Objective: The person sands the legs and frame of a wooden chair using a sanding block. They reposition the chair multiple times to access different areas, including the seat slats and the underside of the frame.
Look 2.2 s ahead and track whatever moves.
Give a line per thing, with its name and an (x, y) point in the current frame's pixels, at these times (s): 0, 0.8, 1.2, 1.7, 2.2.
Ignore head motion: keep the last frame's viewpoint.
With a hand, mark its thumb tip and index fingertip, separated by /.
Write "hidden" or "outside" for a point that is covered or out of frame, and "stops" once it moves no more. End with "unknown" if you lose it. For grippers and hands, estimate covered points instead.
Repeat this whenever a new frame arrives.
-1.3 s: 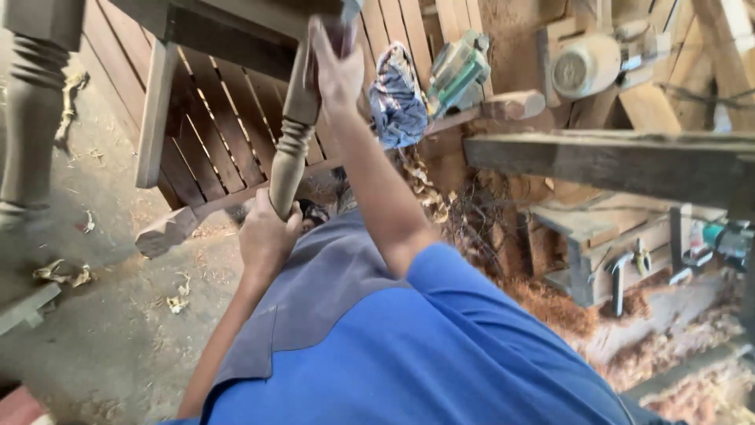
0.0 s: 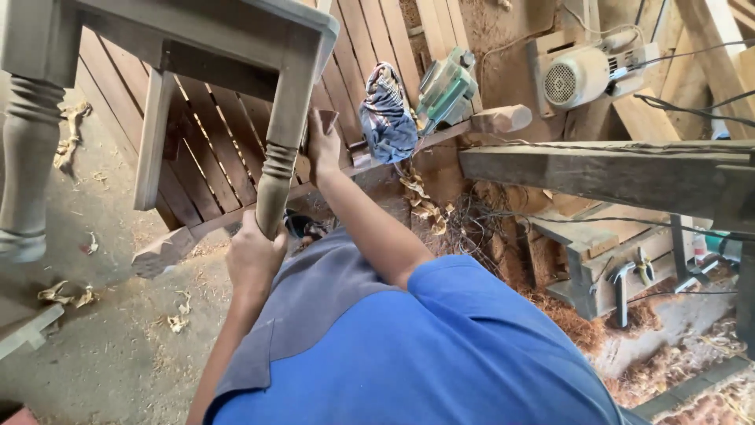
wooden chair with turned legs: (206, 50) (207, 58) (210, 66) (209, 62) (198, 46)
reddish-brown sanding block: (322, 130) (299, 81) (292, 94) (301, 85) hidden
right hand: (314, 102)/(315, 115) (277, 79)/(340, 65) (271, 96)/(343, 57) (275, 84)/(308, 54) (310, 107)/(297, 85)

